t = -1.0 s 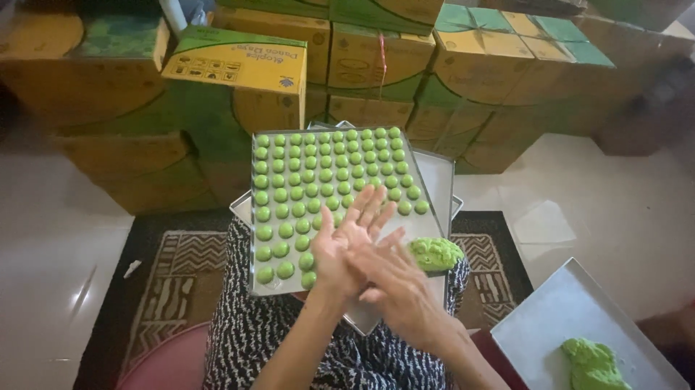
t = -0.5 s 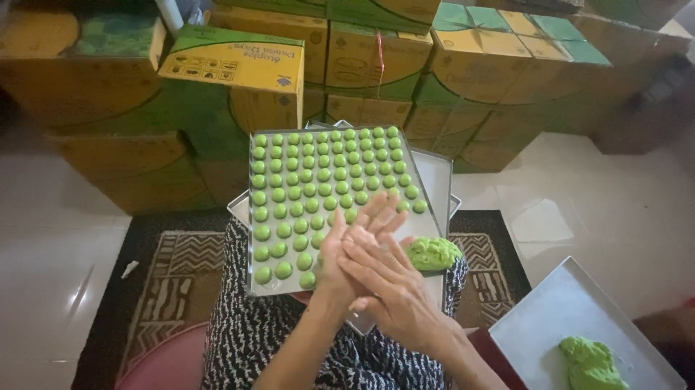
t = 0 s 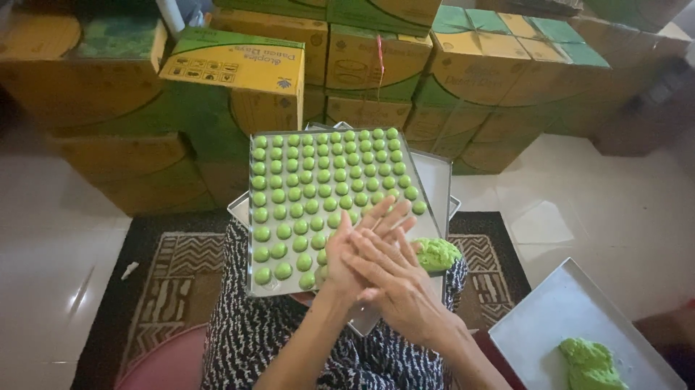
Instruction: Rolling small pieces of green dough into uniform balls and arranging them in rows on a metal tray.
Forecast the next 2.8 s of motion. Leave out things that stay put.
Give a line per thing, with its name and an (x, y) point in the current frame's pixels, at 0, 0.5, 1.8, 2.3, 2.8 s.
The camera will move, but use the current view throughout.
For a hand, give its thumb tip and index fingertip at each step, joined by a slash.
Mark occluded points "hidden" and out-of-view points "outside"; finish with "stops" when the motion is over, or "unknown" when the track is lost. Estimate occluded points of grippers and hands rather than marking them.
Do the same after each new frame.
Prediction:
left hand: (342, 211)/(393, 199) (339, 209)/(390, 200) (351, 214)/(393, 206) (354, 217)/(389, 210) (359, 220)/(390, 216)

